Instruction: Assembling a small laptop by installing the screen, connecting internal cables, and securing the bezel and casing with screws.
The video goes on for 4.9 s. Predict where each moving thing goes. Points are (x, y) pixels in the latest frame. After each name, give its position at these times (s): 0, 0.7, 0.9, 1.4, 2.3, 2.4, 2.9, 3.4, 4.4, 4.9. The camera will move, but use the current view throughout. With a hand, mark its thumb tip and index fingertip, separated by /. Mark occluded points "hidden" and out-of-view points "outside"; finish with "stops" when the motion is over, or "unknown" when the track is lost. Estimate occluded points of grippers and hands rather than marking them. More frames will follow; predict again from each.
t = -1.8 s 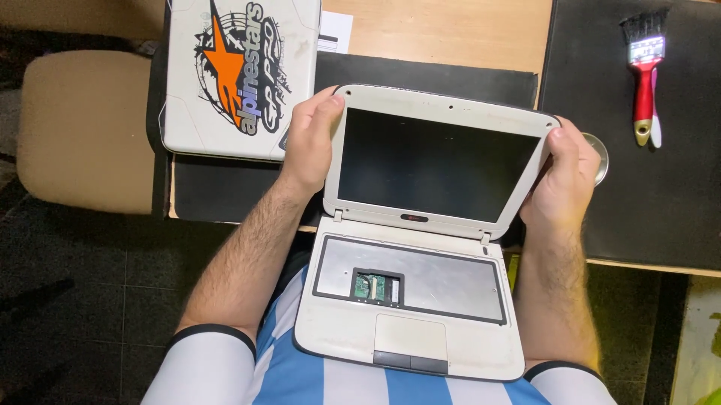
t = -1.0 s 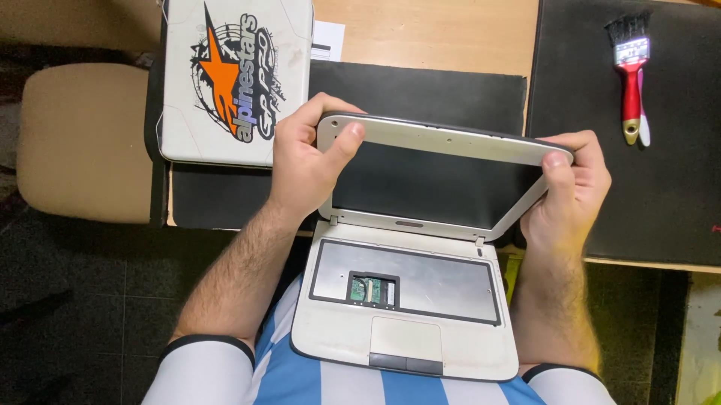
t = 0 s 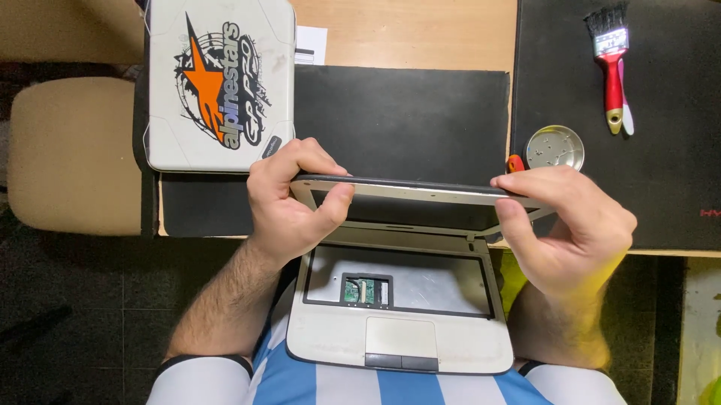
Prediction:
small white laptop: (399, 245) (400, 247) (400, 246) (402, 249) (401, 231) (402, 233) (402, 231) (402, 231) (403, 225) (399, 248)
left hand: (345, 182)/(337, 178) (411, 175)/(394, 176) (411, 177)/(395, 178) (411, 177)/(394, 176) (313, 166)/(329, 146) (316, 179)/(327, 150) (326, 210)/(324, 155) (351, 219)/(323, 159) (323, 188)/(318, 163) (314, 213)/(310, 186)
right hand: (503, 186)/(506, 182) (490, 177)/(497, 183) (492, 178)/(497, 185) (495, 179)/(499, 181) (501, 191)/(502, 159) (499, 195)/(503, 160) (485, 213)/(495, 175) (453, 231)/(493, 158) (480, 230)/(519, 173) (485, 241)/(503, 196)

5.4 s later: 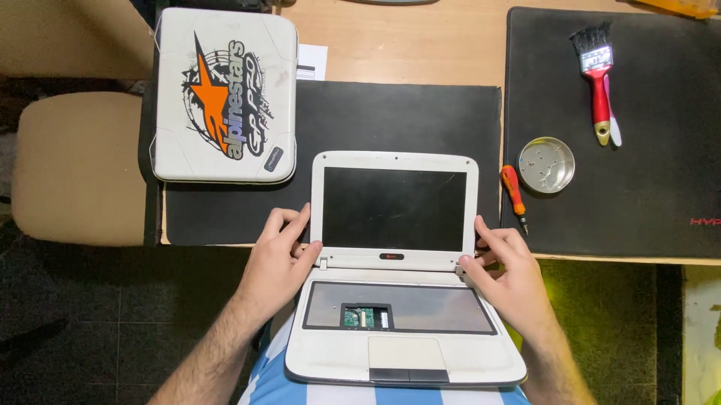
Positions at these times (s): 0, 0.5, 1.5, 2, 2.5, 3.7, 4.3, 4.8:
orange-red screwdriver: (515, 197) (515, 197) (515, 197) (515, 197) (515, 197) (515, 197) (511, 194) (531, 207)
left hand: (316, 244)/(313, 205) (322, 245)/(316, 196) (337, 253)/(336, 174) (373, 263)/(391, 169) (386, 263)/(408, 165) (410, 259)/(414, 170) (445, 214)/(454, 171) (455, 206)/(462, 166)
right hand: (465, 260)/(474, 220) (460, 256)/(469, 218) (431, 265)/(427, 187) (431, 266)/(420, 180) (431, 267)/(422, 181) (430, 269)/(419, 179) (506, 216)/(519, 207) (519, 220)/(520, 213)

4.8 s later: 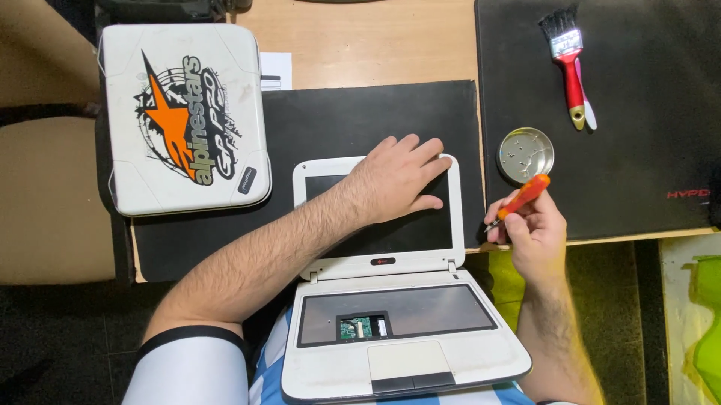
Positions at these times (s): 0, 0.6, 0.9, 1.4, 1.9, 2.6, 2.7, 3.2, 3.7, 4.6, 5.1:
orange-red screwdriver: (518, 201) (582, 148) (567, 144) (566, 144) (530, 163) (493, 154) (494, 154) (494, 154) (474, 152) stops
tiny screw: hidden hidden hidden hidden (470, 166) (445, 163) stops
left hand: (442, 205)/(444, 163) (434, 196)/(441, 164) (436, 194)/(442, 163) (434, 187)/(446, 163) (429, 185)/(433, 170) (431, 185)/(428, 172) (431, 185)/(429, 172) (434, 185)/(438, 168) (435, 187)/(437, 170) (428, 176)/(427, 172) (432, 179)/(435, 171)
right hand: (506, 212)/(506, 204) (563, 150)/(592, 135) (552, 147)/(574, 135) (553, 146)/(575, 132) (517, 161)/(546, 150) (479, 156)/(510, 140) (478, 156)/(510, 140) (477, 157)/(509, 140) (457, 157)/(494, 124) (457, 149)/(488, 131) (461, 148)/(489, 132)

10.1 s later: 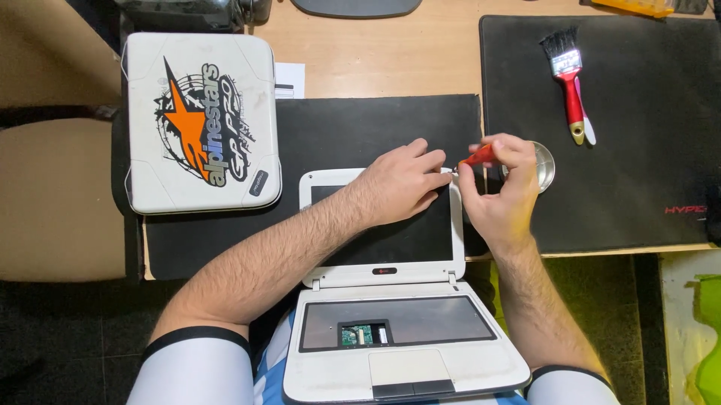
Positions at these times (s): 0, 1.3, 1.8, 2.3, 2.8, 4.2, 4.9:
orange-red screwdriver: (477, 158) (476, 157) (473, 157) (487, 158) (582, 159) (572, 160) (582, 158)
left hand: (435, 195)/(445, 180) (435, 195)/(442, 180) (435, 195)/(443, 181) (436, 195)/(443, 181) (422, 206)/(433, 183) (343, 184)/(335, 175) (352, 171)/(357, 162)
right hand: (464, 158)/(493, 146) (461, 159)/(491, 149) (460, 163)/(485, 148) (472, 164)/(511, 142) (566, 158)/(627, 148) (559, 160)/(611, 154) (566, 157)/(621, 152)

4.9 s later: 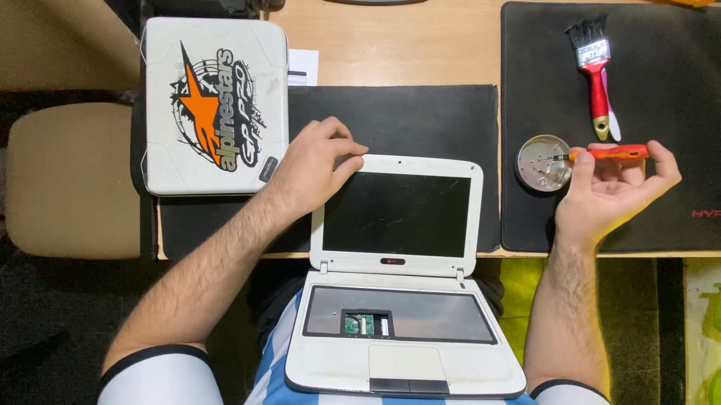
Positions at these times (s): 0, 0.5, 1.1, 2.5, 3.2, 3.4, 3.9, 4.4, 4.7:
orange-red screwdriver: (604, 153) (606, 151) (603, 150) (340, 227) (342, 225) (342, 224) (340, 237) (345, 229) (347, 224)
tiny screw: hidden hidden (541, 157) (335, 261) (335, 260) (335, 260) hidden hidden hidden
left hand: (361, 160)/(366, 150) (324, 185)/(339, 166) (327, 188)/(334, 176) (339, 269)/(328, 197) (336, 266)/(329, 193) stops
right hand: (586, 152)/(647, 146) (595, 156)/(652, 142) (593, 154)/(652, 141) (342, 241)/(338, 197) (342, 238)/(339, 195) (342, 237)/(340, 194) (343, 253)/(336, 211) (346, 249)/(339, 196) (349, 243)/(346, 189)

